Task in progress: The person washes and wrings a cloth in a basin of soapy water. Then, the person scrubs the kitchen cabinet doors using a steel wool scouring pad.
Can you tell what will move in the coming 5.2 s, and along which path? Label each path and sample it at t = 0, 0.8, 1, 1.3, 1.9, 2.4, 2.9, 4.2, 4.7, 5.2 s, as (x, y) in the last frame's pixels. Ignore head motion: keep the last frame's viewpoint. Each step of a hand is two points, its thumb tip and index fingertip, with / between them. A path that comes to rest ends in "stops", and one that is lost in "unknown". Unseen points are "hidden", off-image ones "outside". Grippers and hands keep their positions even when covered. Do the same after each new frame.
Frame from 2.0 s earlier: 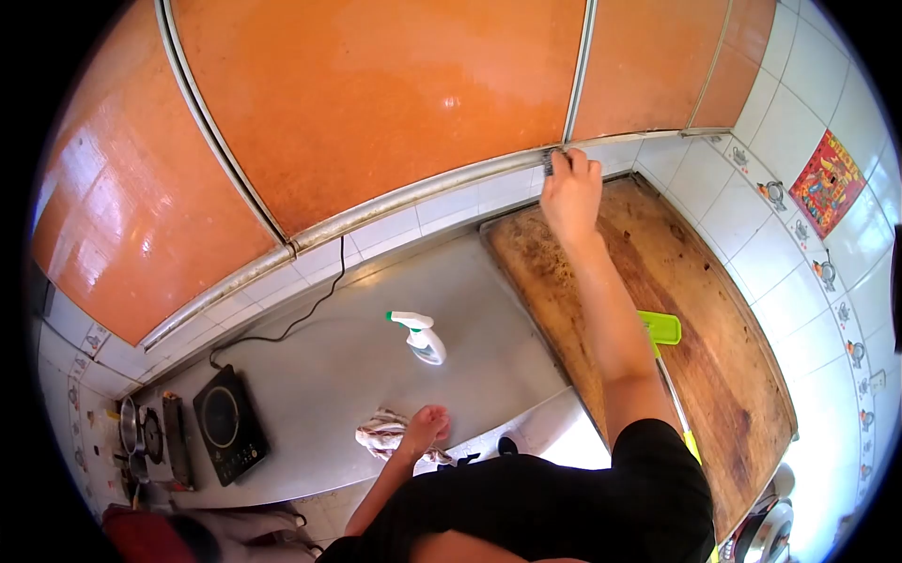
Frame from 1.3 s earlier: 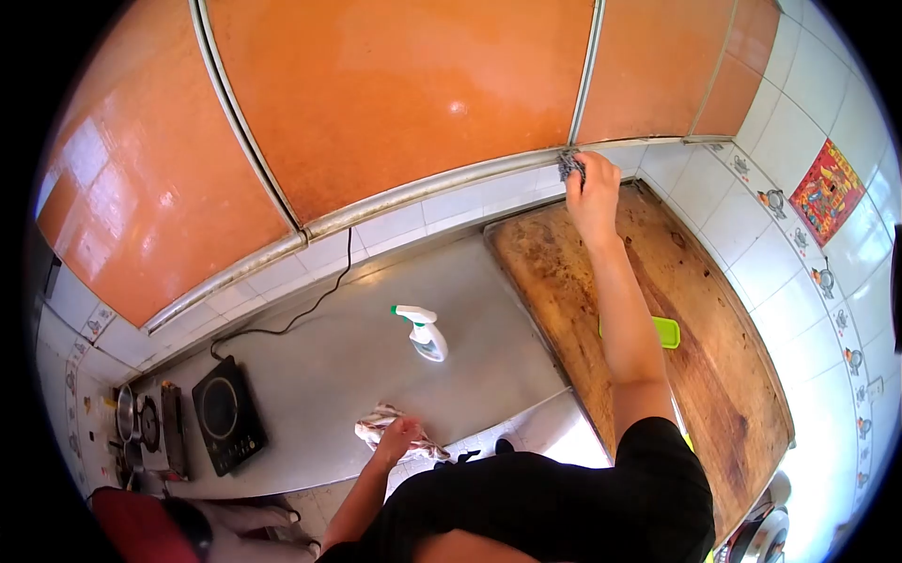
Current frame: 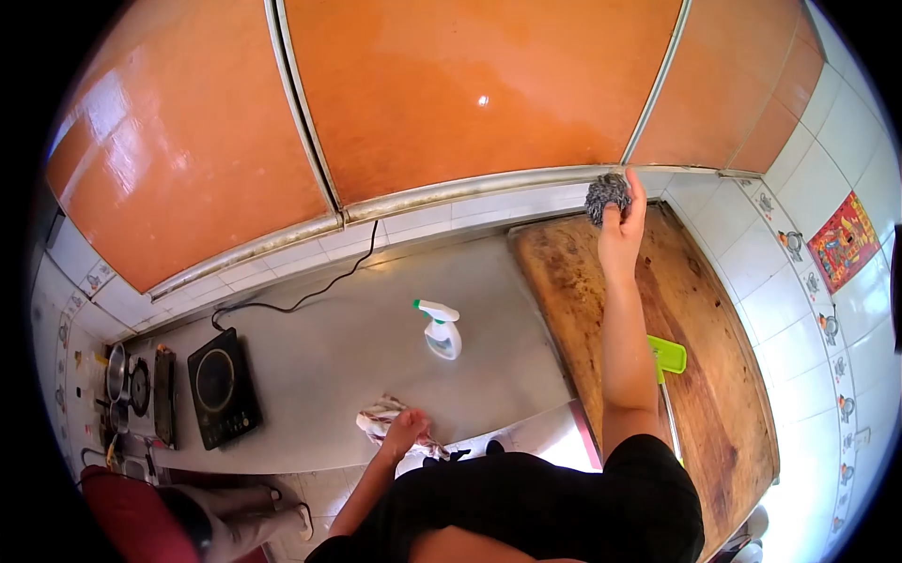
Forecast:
steel wool scouring pad: (607, 198) (507, 284) (507, 285) (520, 277) (612, 187) (440, 208) (381, 220) (341, 234) (356, 232) (411, 220)
left hand: (427, 423)/(426, 416) (493, 284)/(485, 261) (488, 284)/(481, 264) (510, 279)/(509, 259) (477, 360)/(476, 347) (404, 411)/(404, 405) (419, 417)/(418, 411) (306, 317)/(277, 279) (302, 295)/(273, 246) unknown
right hand: (603, 202)/(616, 175) (524, 288)/(531, 267) (526, 291)/(534, 272) (526, 285)/(529, 270) (612, 198)/(622, 176) (443, 220)/(439, 195) (388, 234)/(378, 219) (363, 248)/(343, 231) (370, 245)/(351, 232) (420, 236)/(404, 216)

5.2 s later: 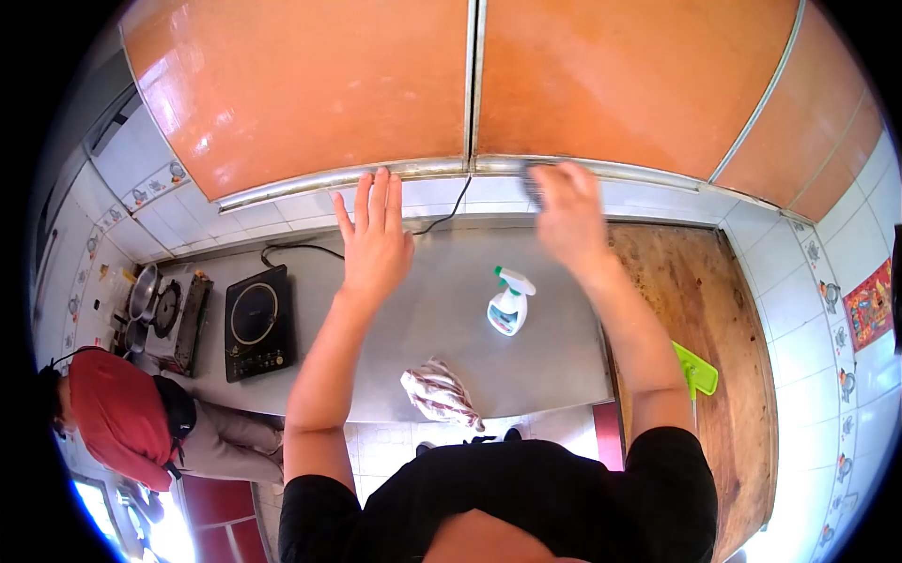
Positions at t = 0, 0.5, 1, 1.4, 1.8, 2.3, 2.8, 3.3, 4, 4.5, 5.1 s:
steel wool scouring pad: (540, 183) (564, 185) (609, 188) (627, 190) (472, 180) (524, 183) (468, 184) (462, 183) (467, 183) (535, 184) (506, 183)
right hand: (543, 200)/(535, 178) (559, 202)/(553, 178) (592, 211)/(597, 173) (629, 208)/(626, 174) (478, 199)/(469, 178) (520, 206)/(510, 175) (471, 205)/(460, 177) (468, 203)/(456, 172) (476, 204)/(464, 172) (539, 204)/(530, 178) (490, 209)/(490, 182)

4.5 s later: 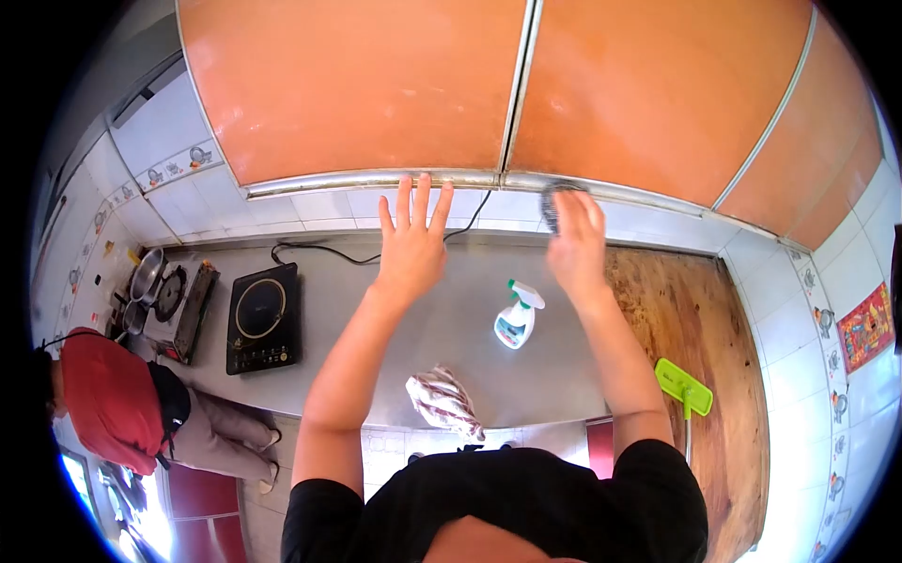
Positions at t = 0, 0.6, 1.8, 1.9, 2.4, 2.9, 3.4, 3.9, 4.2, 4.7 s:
steel wool scouring pad: (560, 201) (533, 198) (555, 200) (553, 200) (567, 205) (506, 196) (526, 197) (527, 204) (573, 209) (516, 197)
right hand: (561, 220)/(556, 195) (516, 221)/(519, 196) (541, 194)/(553, 187) (534, 198)/(547, 188) (561, 199)/(585, 188) (501, 193)/(510, 183) (525, 196)/(535, 189) (522, 203)/(531, 194) (570, 205)/(581, 198) (515, 194)/(522, 187)

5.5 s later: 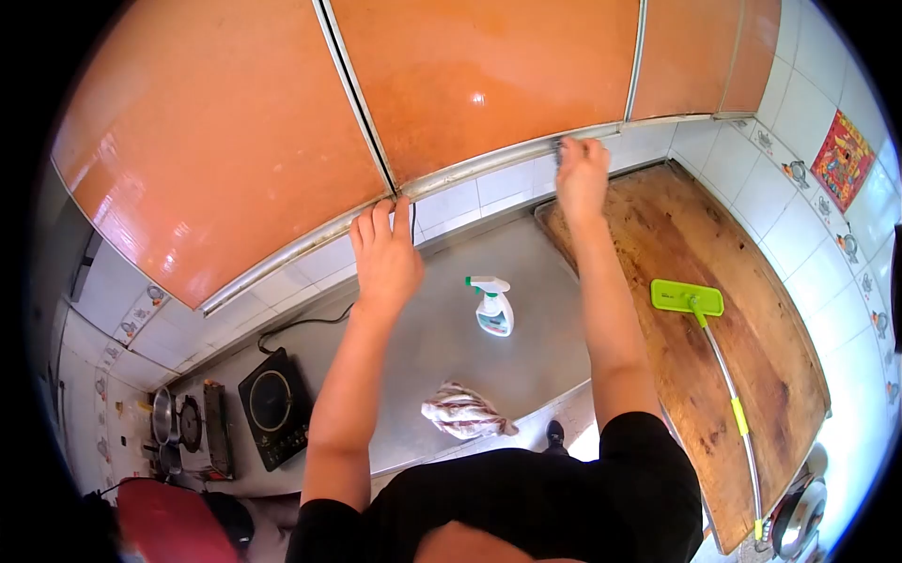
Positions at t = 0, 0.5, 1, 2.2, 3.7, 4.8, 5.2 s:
steel wool scouring pad: (564, 149) (557, 152) (629, 142) (618, 129) (443, 177) (428, 192) (401, 192)
left hand: (400, 246)/(401, 199) (410, 242)/(409, 195) (409, 241)/(412, 193) (409, 245)/(410, 194) (399, 255)/(397, 206) (384, 259)/(384, 212) (384, 257)/(386, 212)
right hand: (554, 144)/(559, 140) (560, 144)/(560, 146) (631, 136)/(634, 128) (616, 122)/(620, 117) (442, 174)/(440, 169) (426, 185)/(425, 180) (399, 186)/(397, 180)

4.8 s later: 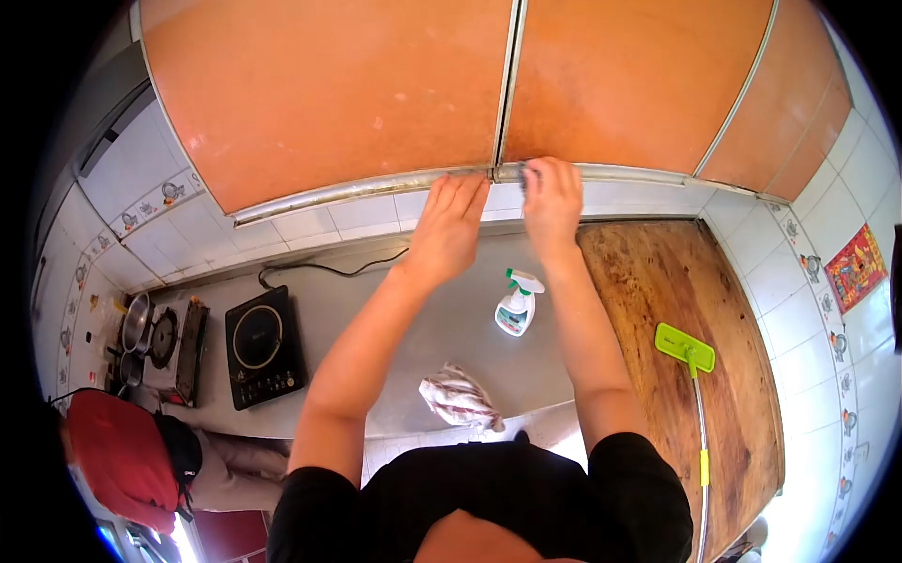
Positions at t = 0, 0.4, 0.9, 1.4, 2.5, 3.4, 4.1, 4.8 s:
steel wool scouring pad: (530, 179) (510, 169) (514, 103) (495, 161) (502, 80) hidden hidden (498, 109)
left hand: (462, 226)/(484, 182) (463, 224)/(484, 182) (466, 221)/(482, 185) (465, 223)/(483, 183) (472, 225)/(488, 185) (484, 225)/(495, 182) stops
right hand: (529, 172)/(532, 167) (507, 163)/(512, 157) (508, 101)/(512, 95) (501, 149)/(498, 143) (503, 84)/(506, 75) unknown

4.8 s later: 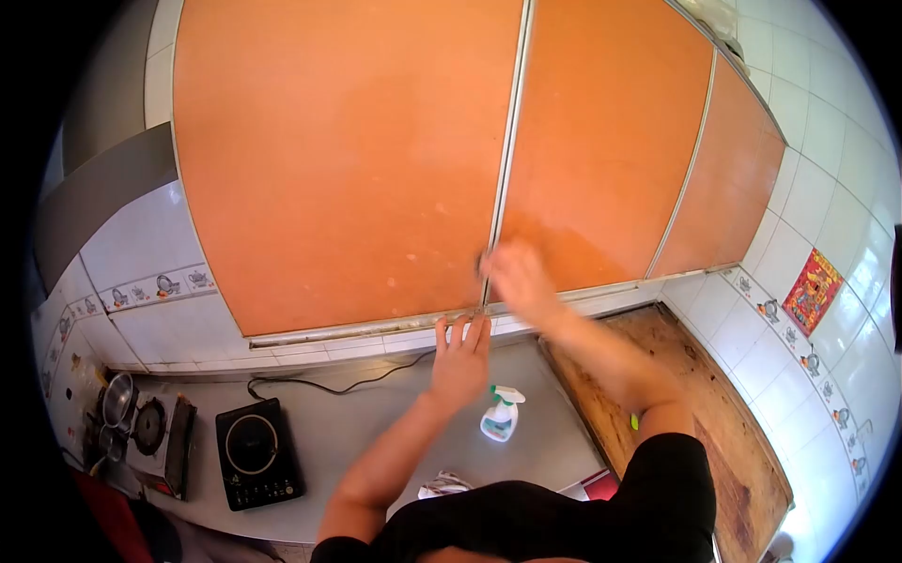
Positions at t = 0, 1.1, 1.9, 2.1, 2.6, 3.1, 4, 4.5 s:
steel wool scouring pad: (486, 263) (485, 273) (492, 298) (490, 298) (483, 311) stops
right hand: (494, 276)/(486, 262) (496, 275)/(488, 261) (497, 304)/(493, 293) (499, 301)/(493, 289) (494, 311)/(488, 302) stops

